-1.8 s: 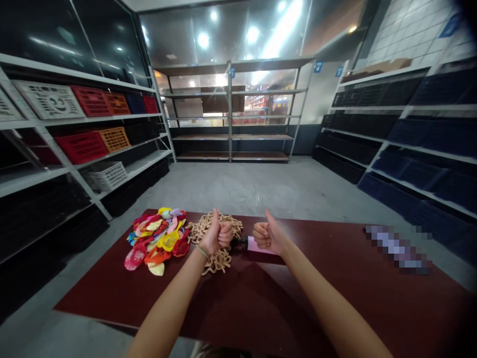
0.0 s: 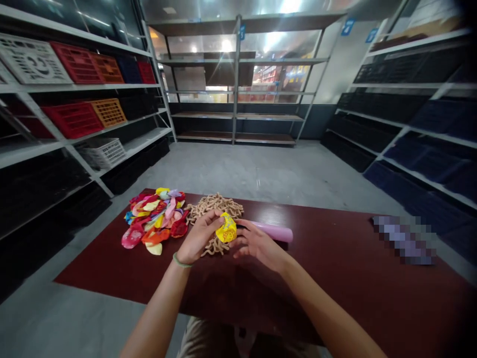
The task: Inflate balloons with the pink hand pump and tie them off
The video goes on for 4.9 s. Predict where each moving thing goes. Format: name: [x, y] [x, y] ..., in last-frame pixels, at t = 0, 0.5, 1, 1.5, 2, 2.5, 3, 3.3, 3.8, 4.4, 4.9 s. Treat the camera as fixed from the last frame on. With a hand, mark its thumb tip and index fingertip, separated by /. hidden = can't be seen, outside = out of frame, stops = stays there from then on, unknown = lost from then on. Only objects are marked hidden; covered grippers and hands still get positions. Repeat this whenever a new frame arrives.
yellow Hello Kitty balloon: [227, 229] [234, 232] [221, 241] [204, 207] [197, 206] [197, 207] [194, 210] [171, 206] [174, 208] [163, 202] [168, 199]
pink hand pump: [267, 232] [267, 232] [267, 232] [258, 229] [254, 232] [250, 232] [239, 241] [250, 262] [233, 263] [247, 281] [241, 276]
left hand: [226, 219]/[224, 218] [226, 229]/[223, 225] [223, 235]/[234, 240] [212, 206]/[212, 200] [206, 204]/[205, 198] [210, 204]/[211, 201] [205, 202]/[210, 209] [190, 201]/[191, 207] [201, 218]/[202, 226] [189, 209]/[187, 216] [192, 214]/[192, 220]
right hand: [242, 232]/[234, 223] [251, 228]/[252, 231] [232, 250]/[229, 253] [261, 233]/[257, 216] [262, 240]/[255, 220] [255, 242]/[251, 220] [249, 257]/[241, 230] [266, 279]/[256, 248] [240, 279]/[238, 250] [259, 300]/[254, 270] [249, 297]/[246, 268]

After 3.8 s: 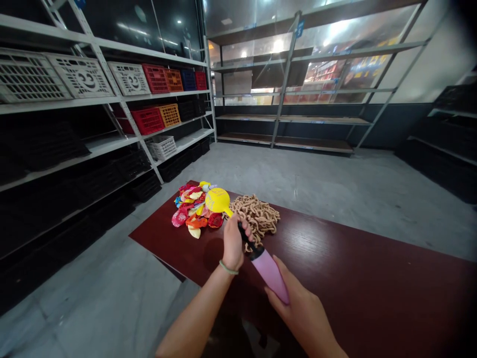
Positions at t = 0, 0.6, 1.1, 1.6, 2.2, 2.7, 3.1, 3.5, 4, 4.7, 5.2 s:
yellow Hello Kitty balloon: [218, 201] [209, 193] [214, 191] [228, 192] [205, 195] [213, 197] [214, 201] [228, 193] [224, 190] [211, 187] [218, 191]
pink hand pump: [266, 267] [280, 291] [273, 284] [270, 271] [275, 285] [271, 281] [273, 279] [269, 271] [278, 282] [277, 288] [270, 240]
left hand: [241, 215]/[240, 222] [230, 204]/[228, 210] [232, 209]/[232, 215] [248, 215]/[248, 223] [227, 203]/[226, 209] [233, 207]/[233, 214] [236, 207]/[236, 214] [244, 208]/[244, 216] [244, 208]/[244, 216] [227, 194]/[227, 201] [238, 200]/[243, 208]
right hand: [272, 287]/[273, 256] [291, 316]/[289, 282] [281, 309]/[279, 278] [274, 291]/[274, 264] [283, 310]/[279, 283] [280, 308]/[278, 281] [279, 300]/[275, 278] [275, 295]/[273, 271] [284, 302]/[276, 285] [285, 312]/[278, 292] [280, 255]/[281, 237]

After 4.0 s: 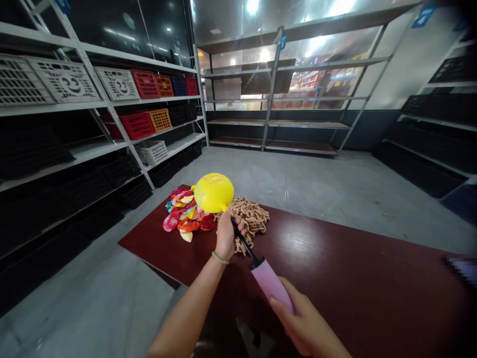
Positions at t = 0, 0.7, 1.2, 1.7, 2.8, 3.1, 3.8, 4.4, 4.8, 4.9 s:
yellow Hello Kitty balloon: [214, 193] [201, 191] [208, 194] [200, 196] [225, 185] [191, 177] [206, 175] [225, 190] [188, 166] [194, 176]
pink hand pump: [267, 278] [267, 285] [260, 239] [269, 239] [265, 246] [266, 246] [265, 245] [265, 246] [268, 245] [269, 245]
left hand: [234, 209]/[234, 217] [217, 197]/[218, 203] [228, 202]/[233, 209] [228, 205]/[231, 211] [236, 199]/[241, 207] [221, 184]/[224, 191] [225, 185]/[228, 193] [241, 200]/[246, 210] [223, 182]/[226, 189] [230, 189]/[234, 197]
right hand: [273, 297]/[266, 282] [274, 307]/[268, 289] [270, 253]/[270, 236] [281, 250]/[280, 234] [274, 260]/[275, 244] [274, 261]/[274, 244] [272, 262]/[272, 246] [273, 262]/[273, 247] [275, 260]/[276, 244] [275, 260]/[277, 244]

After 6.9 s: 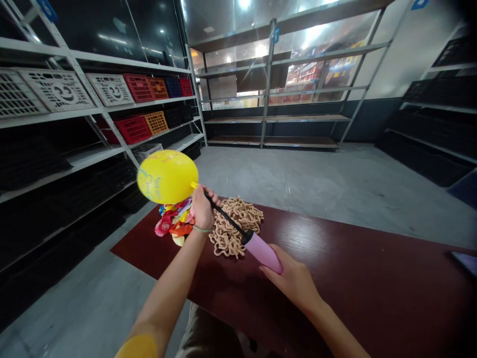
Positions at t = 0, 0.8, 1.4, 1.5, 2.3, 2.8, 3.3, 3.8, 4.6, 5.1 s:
yellow Hello Kitty balloon: [168, 177] [216, 181] [182, 194] [199, 193] [186, 199] [182, 200] [191, 198] [182, 194] [193, 199] [198, 192]
pink hand pump: [257, 248] [255, 247] [254, 249] [254, 248] [223, 251] [264, 296] [213, 270] [246, 286] [256, 275] [315, 266]
left hand: [202, 181]/[205, 188] [227, 198]/[231, 206] [222, 200]/[224, 207] [230, 206]/[233, 214] [221, 209]/[224, 217] [217, 207]/[221, 214] [218, 212]/[224, 221] [209, 203]/[215, 211] [224, 206]/[230, 213] [223, 206]/[227, 213]
right hand: [265, 265]/[265, 246] [265, 264]/[266, 245] [267, 264]/[268, 246] [266, 264]/[268, 248] [258, 261]/[261, 249] [303, 318]/[300, 292] [259, 280]/[261, 259] [287, 302]/[287, 281] [288, 295]/[288, 269] [334, 285]/[343, 268]

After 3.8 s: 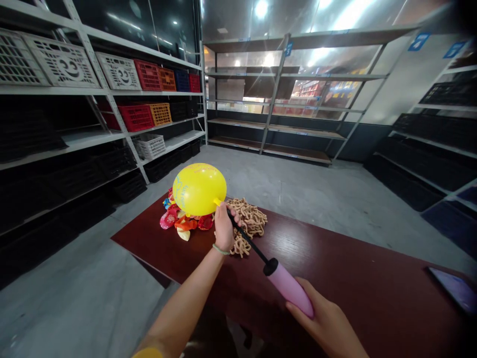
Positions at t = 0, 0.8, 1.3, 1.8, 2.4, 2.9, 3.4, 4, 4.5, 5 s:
yellow Hello Kitty balloon: [200, 189] [212, 195] [216, 189] [228, 186] [216, 192] [222, 191] [243, 187] [284, 224] [302, 245] [289, 237]
pink hand pump: [281, 278] [290, 269] [329, 267] [325, 266] [347, 290] stops
short beige string: hidden hidden hidden hidden hidden hidden [267, 222] [272, 240] [255, 220] [256, 230]
left hand: [226, 200]/[229, 209] [242, 205]/[246, 213] [239, 205]/[240, 212] [242, 216]/[243, 222] [229, 219]/[229, 229] [229, 223]/[225, 234] [240, 216]/[234, 230] [265, 242]/[259, 255] [252, 250]/[249, 254] [250, 247]/[248, 249]
right hand: [292, 300]/[291, 282] [294, 294]/[294, 271] [333, 288]/[341, 274] [323, 285]/[330, 267] [291, 236]/[291, 226] [254, 222]/[252, 220] [277, 220]/[269, 218] [281, 225]/[275, 226] [266, 193]/[265, 195] [268, 222]/[265, 226]

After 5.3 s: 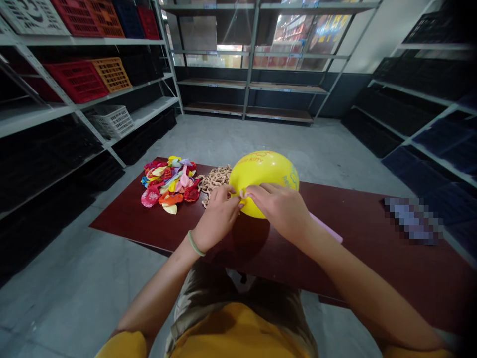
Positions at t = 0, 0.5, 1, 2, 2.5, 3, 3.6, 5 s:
yellow Hello Kitty balloon: [264, 181] [277, 206] [283, 188] [251, 170] [285, 182] [257, 256] [257, 245] [267, 245]
short beige string: [242, 197] [241, 210] [243, 209] [264, 202] [256, 209] [268, 194] [264, 194] [254, 188]
left hand: [242, 204]/[242, 208] [240, 195]/[236, 209] [242, 196]/[239, 204] [239, 192]/[235, 199] [249, 183]/[248, 186] [249, 191]/[236, 196] [246, 193]/[253, 189] [250, 189]/[241, 197]
right hand: [254, 195]/[251, 197] [261, 212]/[253, 214] [239, 224]/[243, 215] [275, 205]/[283, 219] [263, 223]/[262, 229] [280, 191]/[283, 203] [277, 193]/[268, 196] [273, 180]/[260, 178]

